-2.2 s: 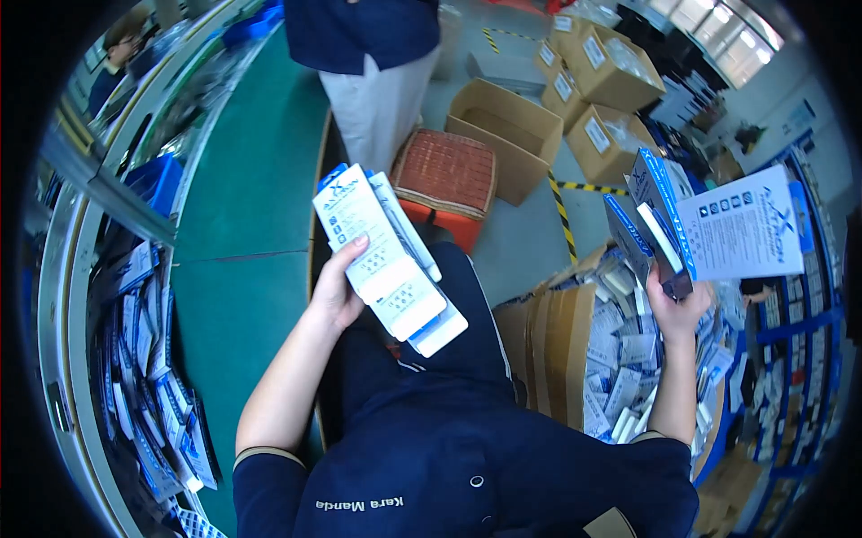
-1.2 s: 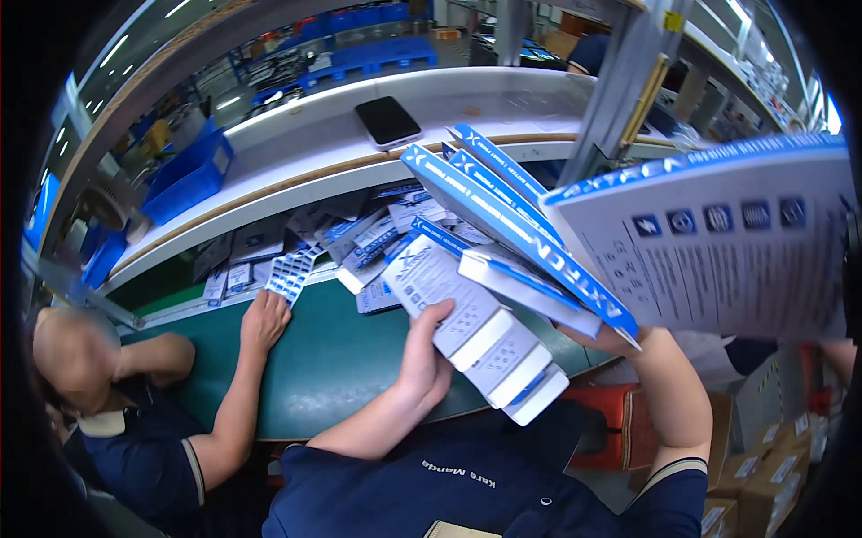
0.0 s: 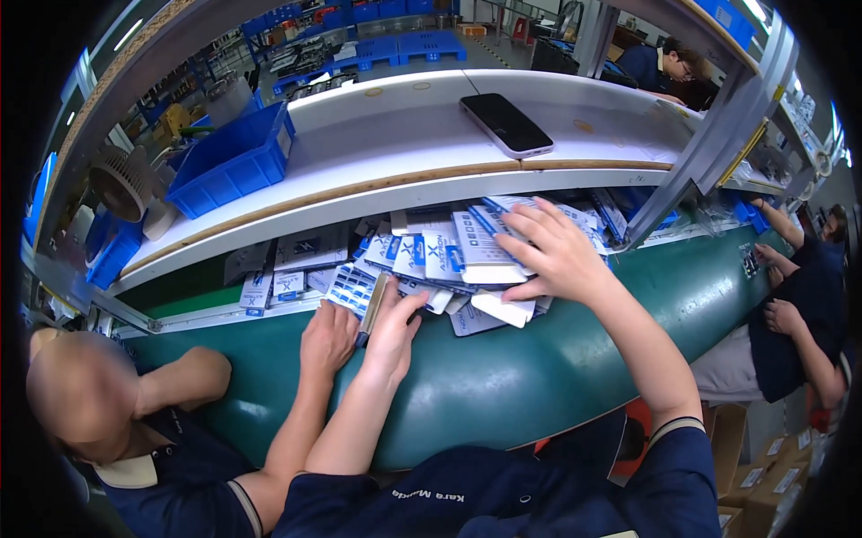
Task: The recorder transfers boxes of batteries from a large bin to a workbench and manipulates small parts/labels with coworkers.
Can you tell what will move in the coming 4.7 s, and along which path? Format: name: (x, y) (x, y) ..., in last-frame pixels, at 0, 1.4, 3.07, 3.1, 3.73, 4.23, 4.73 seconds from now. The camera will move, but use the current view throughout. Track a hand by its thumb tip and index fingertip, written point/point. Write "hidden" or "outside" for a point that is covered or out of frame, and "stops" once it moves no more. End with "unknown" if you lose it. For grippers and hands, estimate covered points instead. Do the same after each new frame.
small stack of white and blue battery boxes: (415, 276) (392, 312) (429, 307) (430, 309) (447, 318) stops
bunch of white and blue battery boxes: (496, 242) (529, 242) stops
left hand: (423, 294)/(399, 278) (443, 344)/(376, 310) (461, 339)/(440, 296) (463, 341)/(440, 300) (543, 468)/(550, 462) (541, 470)/(555, 459) (535, 472)/(551, 457)
right hand: (509, 297)/(504, 239) (565, 226)/(565, 208) (630, 412)/(630, 409) (637, 423)/(638, 420) outside outside outside

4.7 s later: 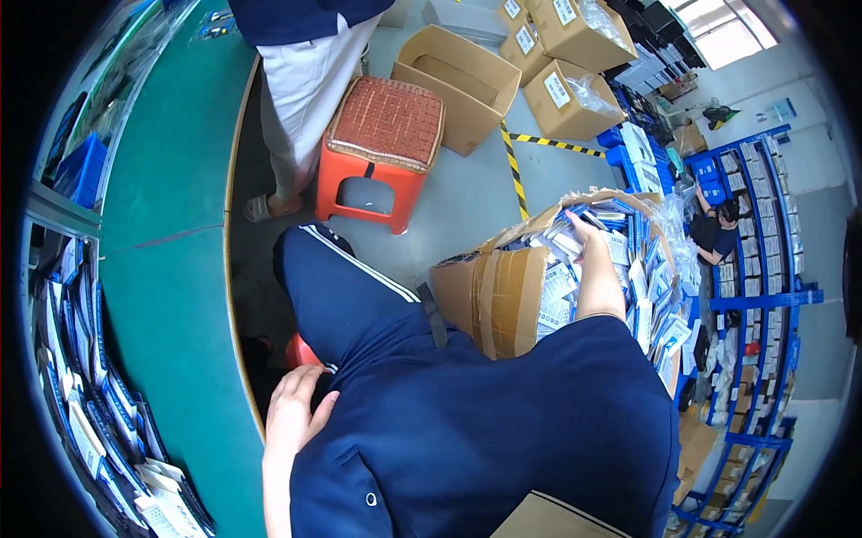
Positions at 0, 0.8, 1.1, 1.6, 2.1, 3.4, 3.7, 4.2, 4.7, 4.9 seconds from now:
bunch of white and blue battery boxes: (572, 231) (575, 243) (576, 240) (582, 239) hidden (130, 469) (133, 458) stops
left hand: (333, 396)/(319, 370) (333, 390)/(320, 360) (332, 388)/(321, 357) (320, 507)/(380, 477) unknown
right hand: (563, 213)/(582, 231) (569, 227)/(573, 233) (591, 224)/(580, 221) (553, 267)/(559, 256) outside (144, 479)/(127, 494) (159, 469)/(122, 484) (154, 473)/(102, 480) (175, 365)/(127, 357) (546, 84)/(567, 64)

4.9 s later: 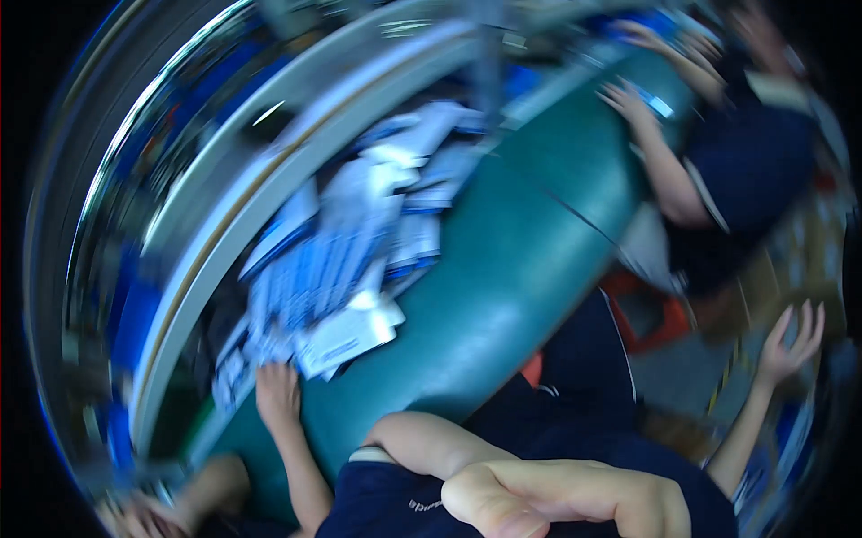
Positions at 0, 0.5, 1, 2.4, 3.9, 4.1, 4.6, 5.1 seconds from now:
large bunch of white and blue battery boxes: hidden (704, 503) (719, 458) (677, 486) (725, 442) (714, 459) (715, 476) (718, 444)
left hand: (542, 536)/outside (598, 360)/(598, 367) (596, 336)/(596, 348) (599, 342)/(603, 347) (596, 343)/(600, 337) stops
right hand: (791, 316)/(805, 310) (686, 484)/(677, 506) (682, 444)/(699, 466) (666, 497)/(671, 485) (738, 434)/(731, 441) (725, 453)/(719, 465) (727, 476)/(727, 469) (732, 439)/(729, 436)

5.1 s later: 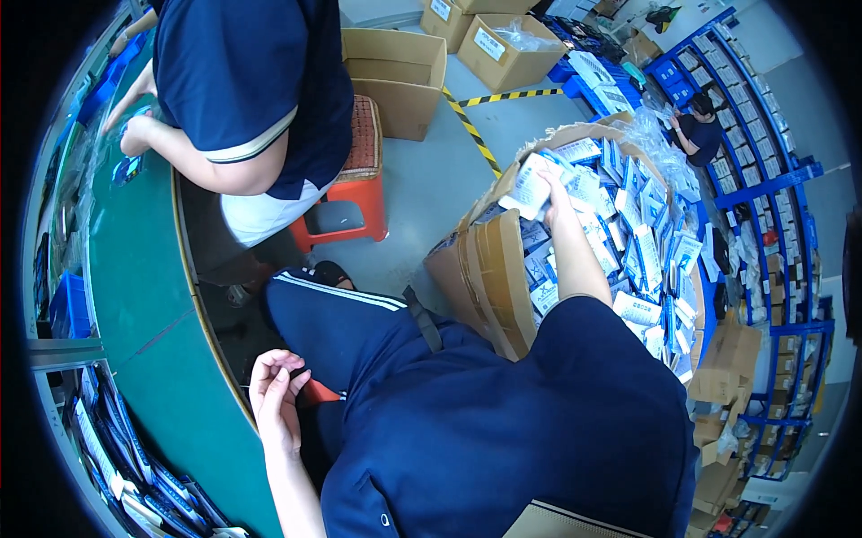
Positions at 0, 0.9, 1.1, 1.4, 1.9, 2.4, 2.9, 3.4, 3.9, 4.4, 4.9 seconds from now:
large bunch of white and blue battery boxes: (536, 186) (522, 196) (521, 191) (506, 188) (544, 177) (595, 139) (156, 351) outside outside outside outside
left hand: (283, 367)/(286, 352) (291, 387)/(283, 356) (293, 386)/(287, 355) (296, 399)/(284, 365) (334, 362)/(315, 331) (327, 350)/(312, 320) (264, 443)/(234, 446) outside outside outside outside
right hand: (542, 170)/(536, 168) (525, 192)/(519, 193) (523, 184)/(516, 184) (506, 185)/(495, 191) (555, 170)/(539, 172) (580, 130)/(593, 129) (168, 312)/(131, 261) unknown

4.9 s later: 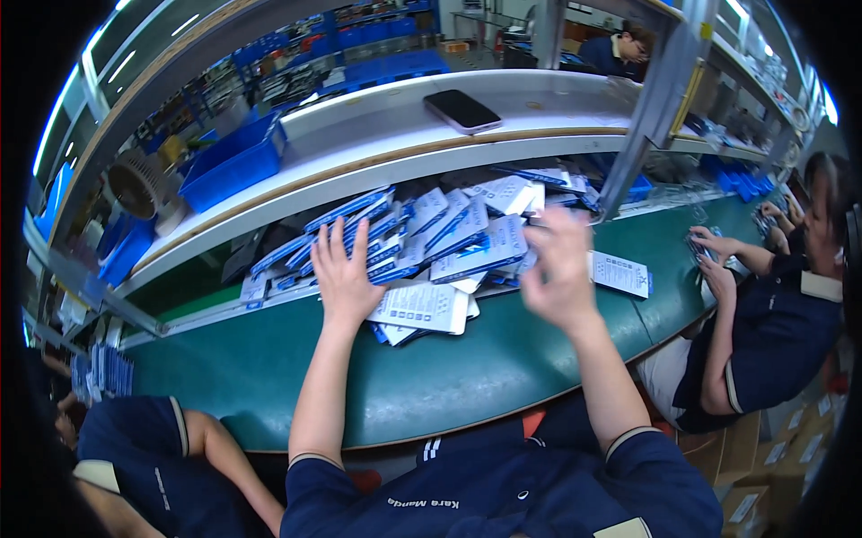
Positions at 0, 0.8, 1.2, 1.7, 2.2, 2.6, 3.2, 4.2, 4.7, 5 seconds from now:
large bunch of white and blue battery boxes: (353, 239) (334, 251) stops
white and blue battery box: (620, 274) (585, 313) (632, 308) (582, 336) (557, 317) (540, 332) (504, 379) (504, 363) (497, 380) (486, 363)
left hand: (382, 276)/(365, 220) (425, 345)/(409, 291) (321, 293)/(278, 284) (264, 289)/(254, 288) (266, 297)/(257, 304) (395, 378)/(382, 370) (407, 326)/(405, 331) (493, 406)/(487, 370) (479, 404)/(486, 384) (472, 392)/(480, 368)
right hand: (538, 271)/(528, 233) (580, 339)/(602, 308) (649, 340)/(636, 303) (605, 386)/(592, 339) (574, 345)/(557, 309) (550, 380)/(543, 324) (516, 411)/(505, 370) (539, 374)/(533, 344) (528, 365)/(536, 339) (542, 360)/(553, 324)

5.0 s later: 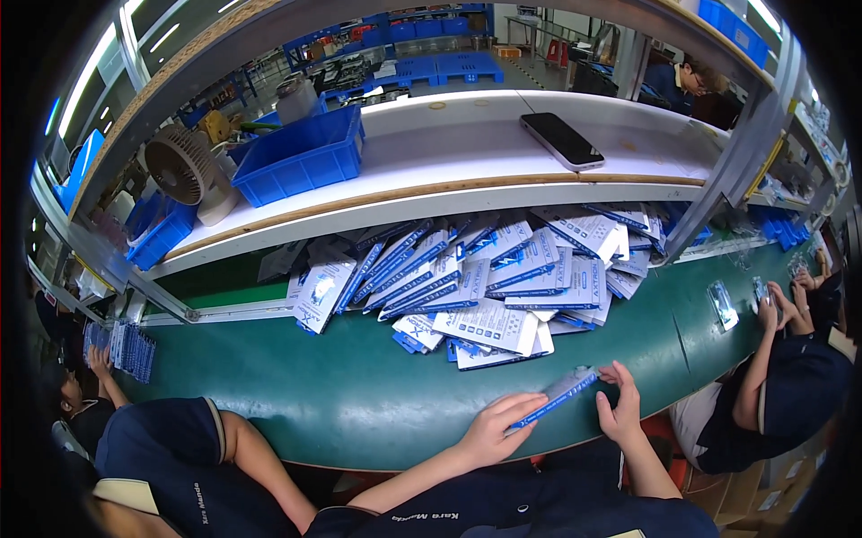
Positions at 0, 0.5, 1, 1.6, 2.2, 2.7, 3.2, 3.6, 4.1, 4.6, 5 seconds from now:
white and blue battery box: (555, 399) (572, 424) (573, 409) (547, 414) (553, 412) (555, 411) (556, 409) (574, 393) (574, 413) (558, 420) (392, 417)
battery in clear blister pack: (722, 304) (722, 304) (721, 298) (638, 356) (620, 369) (615, 374) (599, 408) hidden hidden hidden hidden
left hand: (534, 425)/(545, 403) (563, 465)/(593, 437) (570, 435)/(569, 386) (550, 440)/(542, 390) (551, 439)/(548, 387) (553, 438)/(551, 385) (558, 433)/(560, 384) (585, 420)/(566, 371) (563, 388)/(546, 377) (520, 389)/(516, 383) (392, 418)/(357, 390)
right hand: (597, 396)/(614, 364) (577, 398)/(570, 374) (706, 300)/(721, 294) (629, 369)/(646, 335) (609, 389)/(629, 347) (603, 394)/(621, 351) (582, 439)/(586, 377) (603, 392)/(588, 362) (593, 382)/(589, 370) (555, 421)/(575, 416) (514, 359)/(524, 353)

